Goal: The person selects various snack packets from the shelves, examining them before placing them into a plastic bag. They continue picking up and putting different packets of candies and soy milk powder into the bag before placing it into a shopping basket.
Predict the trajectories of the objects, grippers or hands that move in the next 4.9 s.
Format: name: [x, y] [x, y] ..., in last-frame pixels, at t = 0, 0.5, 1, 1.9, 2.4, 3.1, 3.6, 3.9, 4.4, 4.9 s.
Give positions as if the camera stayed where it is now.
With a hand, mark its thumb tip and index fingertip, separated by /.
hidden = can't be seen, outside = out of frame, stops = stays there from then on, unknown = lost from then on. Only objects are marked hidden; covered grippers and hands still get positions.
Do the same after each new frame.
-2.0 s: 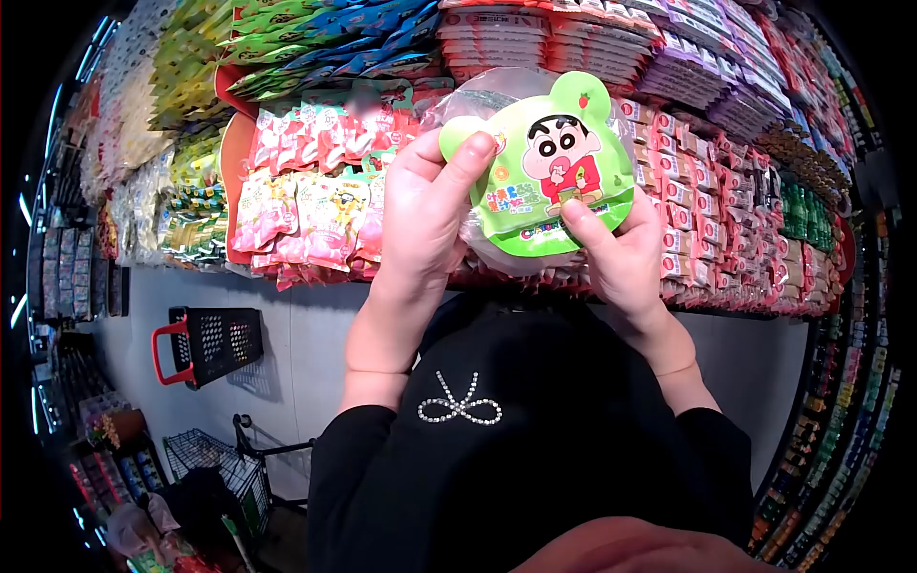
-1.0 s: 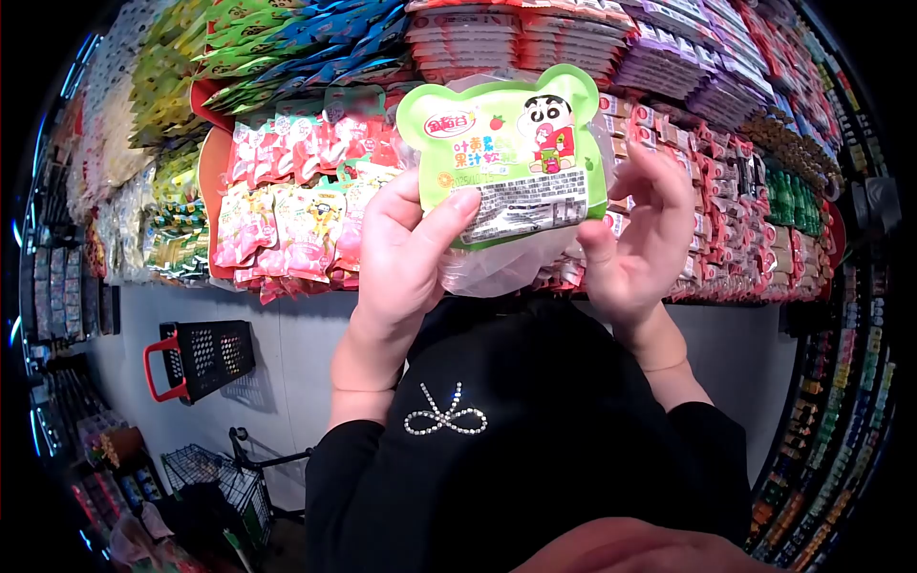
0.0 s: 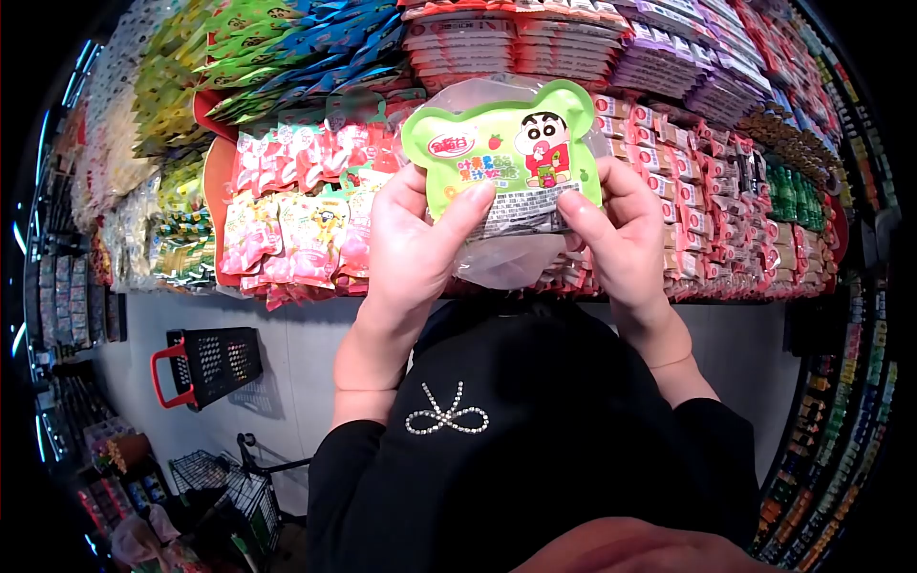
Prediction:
green bear-shaped cartoon candy packet: [502, 163] [508, 162] [509, 164] [528, 227] outside [231, 7] hidden hidden hidden hidden
clear plastic bag of snacks: [504, 251] [504, 251] [504, 251] [504, 251] [472, 178] [414, 192] [447, 178] [444, 180] [478, 205] [488, 185]
left hand: [488, 188]/[486, 146] [492, 188]/[490, 153] [487, 187]/[487, 151] [497, 257]/[495, 225] [431, 296]/[448, 225] [395, 290]/[384, 219] [398, 283]/[388, 212] [401, 260]/[370, 176] [433, 291]/[391, 199] [428, 274]/[437, 226]
right hand: [559, 195]/[563, 189] [569, 190]/[569, 192] [570, 186]/[571, 195] [562, 271]/[541, 181] outside [254, 13]/[253, 13] [249, 44]/[237, 7] [549, 233]/[516, 193] [541, 218]/[544, 212] [512, 212]/[512, 204]

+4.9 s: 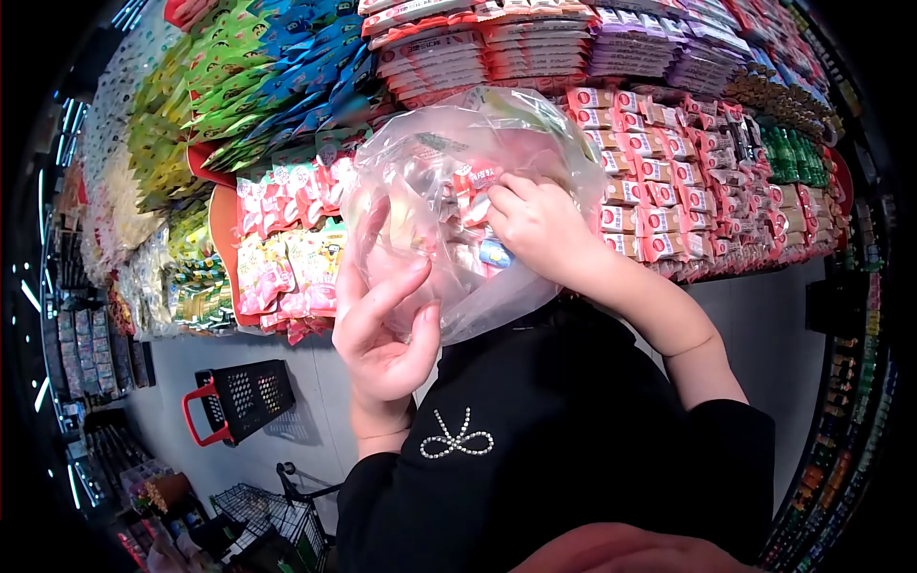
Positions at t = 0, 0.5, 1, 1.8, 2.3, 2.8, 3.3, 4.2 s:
clear plastic bag of snacks: [470, 208] [482, 199] [450, 184] [463, 169] [445, 196] [416, 224] [456, 202] [449, 212]
red and green gummy pouch: [474, 183] [522, 230] [489, 254] [494, 247] [464, 298] [282, 331] [353, 160] [347, 170]
left hand: [427, 300]/[424, 257] [438, 294]/[436, 256] [389, 342]/[503, 272] [486, 297]/[496, 273] [454, 349]/[461, 310] [278, 370]/[287, 334] [355, 171]/[343, 184] [348, 199]/[333, 204]
right hand: [508, 222]/[507, 214] [570, 224]/[585, 211] [533, 339]/[523, 339] [515, 283]/[511, 221] [534, 265]/[544, 207] [556, 191]/[555, 143] [552, 206]/[552, 155] [560, 207]/[564, 155]

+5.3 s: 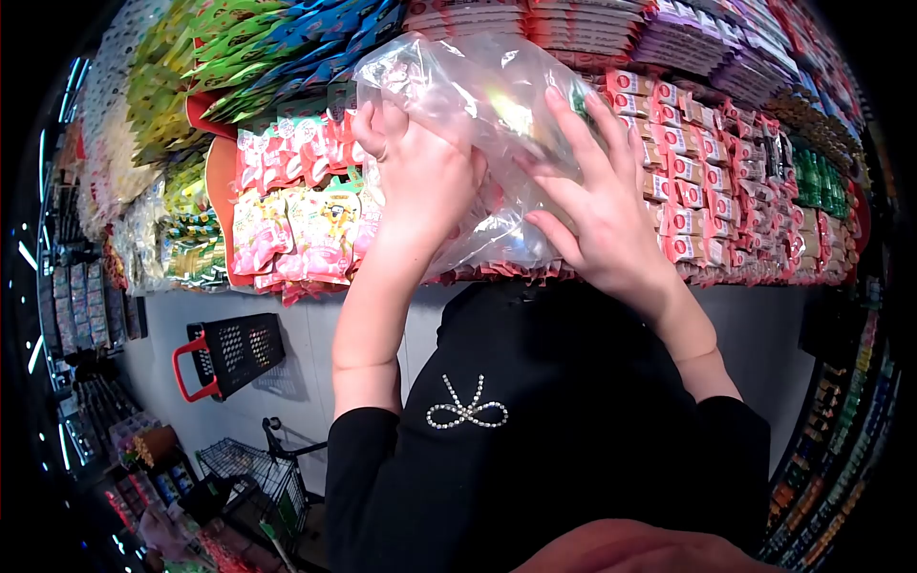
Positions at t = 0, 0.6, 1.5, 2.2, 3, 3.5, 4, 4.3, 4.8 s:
clear plastic bag of snacks: [484, 150] [500, 143] [558, 134] [574, 150] [606, 120] [599, 115] [511, 147] [492, 134] [477, 143]
small red candy can: hidden hidden [536, 283] [861, 205] [858, 218] hidden hidden hidden hidden
dark snack stick in pink-ended wrapper: hidden hidden hidden hidden hidden hidden [461, 146] [461, 146] [437, 147]
left hand: [468, 140]/[470, 116] [441, 117]/[455, 102] [535, 298]/[521, 251] [518, 245]/[515, 239] [546, 209]/[550, 209] [529, 203]/[535, 199] [494, 209]/[495, 187] [456, 212]/[454, 178] [461, 201]/[443, 185]
right hand: [541, 215]/[538, 175] [564, 183]/[587, 141] [547, 313]/[551, 235] [855, 201]/[862, 213] [852, 213]/[863, 222] [864, 210]/[874, 224] [744, 275]/[753, 254] [489, 205]/[479, 186] [463, 170]/[458, 149]

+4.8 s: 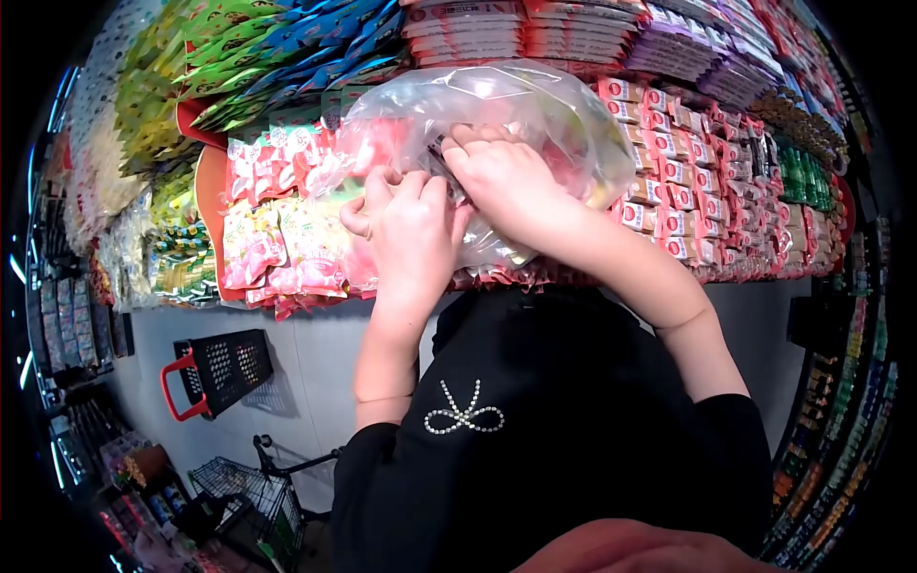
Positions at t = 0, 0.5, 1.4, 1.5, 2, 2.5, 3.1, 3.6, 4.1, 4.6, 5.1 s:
clear plastic bag of snacks: [480, 150] [491, 150] [519, 159] [507, 158] [502, 165] [526, 172] [558, 167] [558, 167] [558, 167] [519, 169] [515, 170]
dark snack stick in pink-ended wrapper: [438, 155] [445, 146] [647, 276] [704, 235] [764, 178] [776, 176] [785, 161] [790, 157] [790, 157] hidden hidden
dark snack stick in pink-ended wrapper: hidden hidden [444, 200] [439, 201] [436, 205] [436, 191] [441, 224] [661, 269] [759, 196] [782, 180] [762, 148]
left hand: [462, 209]/[444, 193] [463, 204]/[444, 179] [469, 197]/[430, 185] [464, 197]/[422, 197] [456, 197]/[417, 201] [429, 207]/[402, 202] [429, 261]/[411, 258] [617, 288]/[651, 295] [593, 252]/[626, 235] [474, 226]/[455, 213] [458, 225]/[445, 209]
right hand: [463, 178]/[458, 157] [459, 174]/[444, 138] [639, 295]/[653, 260] [697, 255]/[717, 221] [762, 205]/[778, 206] [772, 190]/[785, 195] [778, 171]/[793, 176] [633, 321]/[626, 280] [740, 217]/[744, 176] [773, 204]/[779, 205] [751, 152]/[768, 154]

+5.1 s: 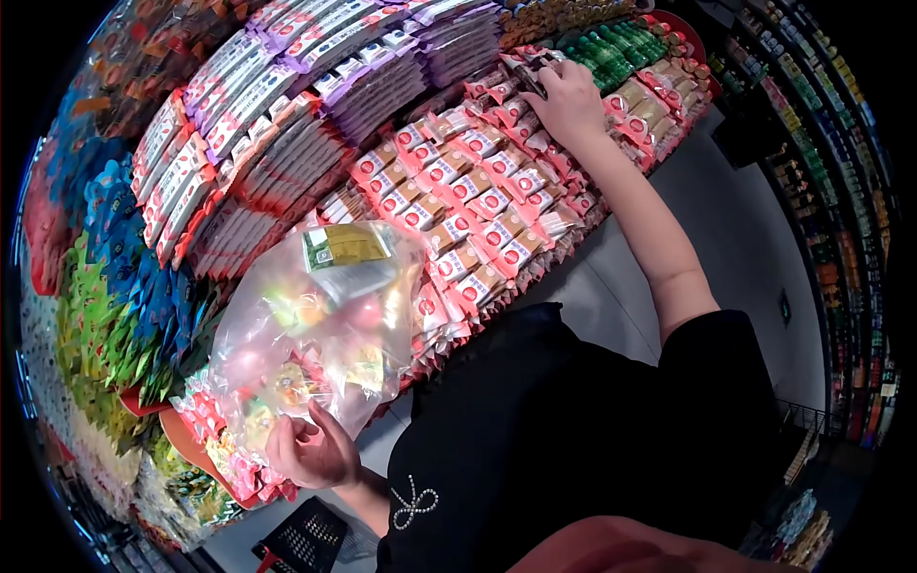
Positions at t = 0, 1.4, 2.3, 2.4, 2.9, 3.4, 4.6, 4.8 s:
clear plastic bag of snacks: [318, 332] [306, 310] [297, 288] [298, 287] [289, 280] [265, 285] [288, 313] [288, 313]
brown snack in clear pink wrapper: hidden hidden hidden hidden hidden [289, 295] [554, 142] [553, 141]
pink and white packet with tan snack: hidden hidden hidden hidden hidden [281, 314] [349, 468] [341, 468]
left hand: [309, 403]/[279, 417] [288, 333]/[266, 311] [278, 298]/[259, 267] [276, 291]/[252, 257] [284, 271]/[247, 238] [292, 315]/[265, 285] [361, 426]/[356, 425] [348, 430]/[345, 424]
right hand: [527, 92]/[544, 77] [352, 305]/[286, 285] [323, 303]/[257, 249] [314, 296]/[257, 243] [324, 298]/[276, 278] [328, 309]/[288, 285] [564, 161]/[561, 151] [565, 163]/[567, 151]

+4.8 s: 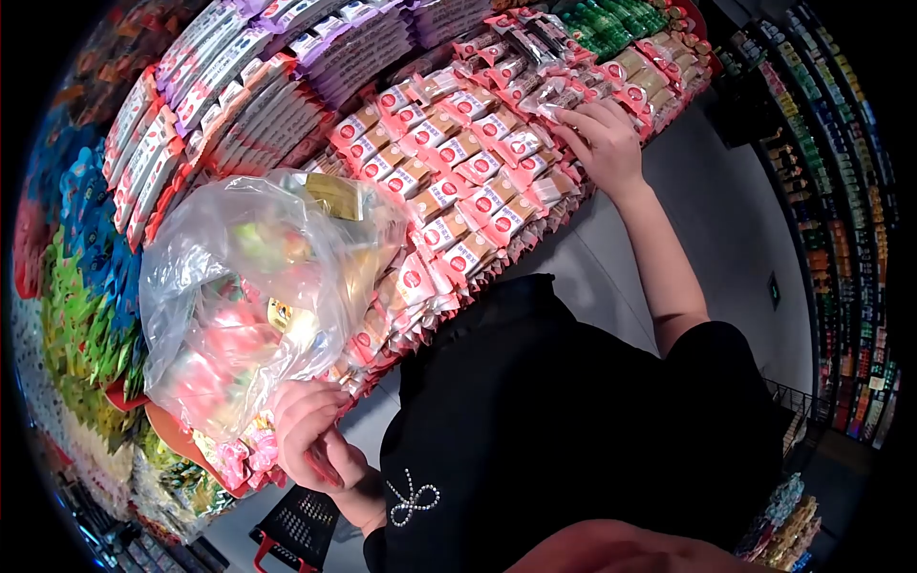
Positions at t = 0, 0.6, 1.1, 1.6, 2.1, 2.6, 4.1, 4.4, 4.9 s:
clear plastic bag of snacks: [265, 294] [265, 294] [265, 294] [261, 285] [255, 286] [249, 307] [251, 332] [252, 320] [271, 294]
pink and white packet with tan snack: [324, 461] [375, 356] [495, 196] [507, 177] [418, 271] [355, 343] hidden hidden hidden
small yellow snack packet: [285, 317] [285, 317] [285, 317] [285, 317] hidden hidden [267, 322] [267, 309] [230, 297]
left hand: [329, 419]/[326, 412] [349, 369]/[362, 290] [437, 417]/[341, 351] [310, 330]/[296, 325] [261, 321]/[256, 323] [271, 331]/[260, 334] [346, 369]/[341, 371] [325, 358]/[311, 363] [307, 355]/[290, 364]
right hand: [561, 127]/[564, 114] [447, 383]/[376, 308] [523, 231]/[521, 203] [532, 186]/[529, 174] [448, 264]/[446, 262] [366, 322]/[355, 310] [300, 320]/[297, 314] [297, 310]/[295, 303] [248, 285]/[235, 284]

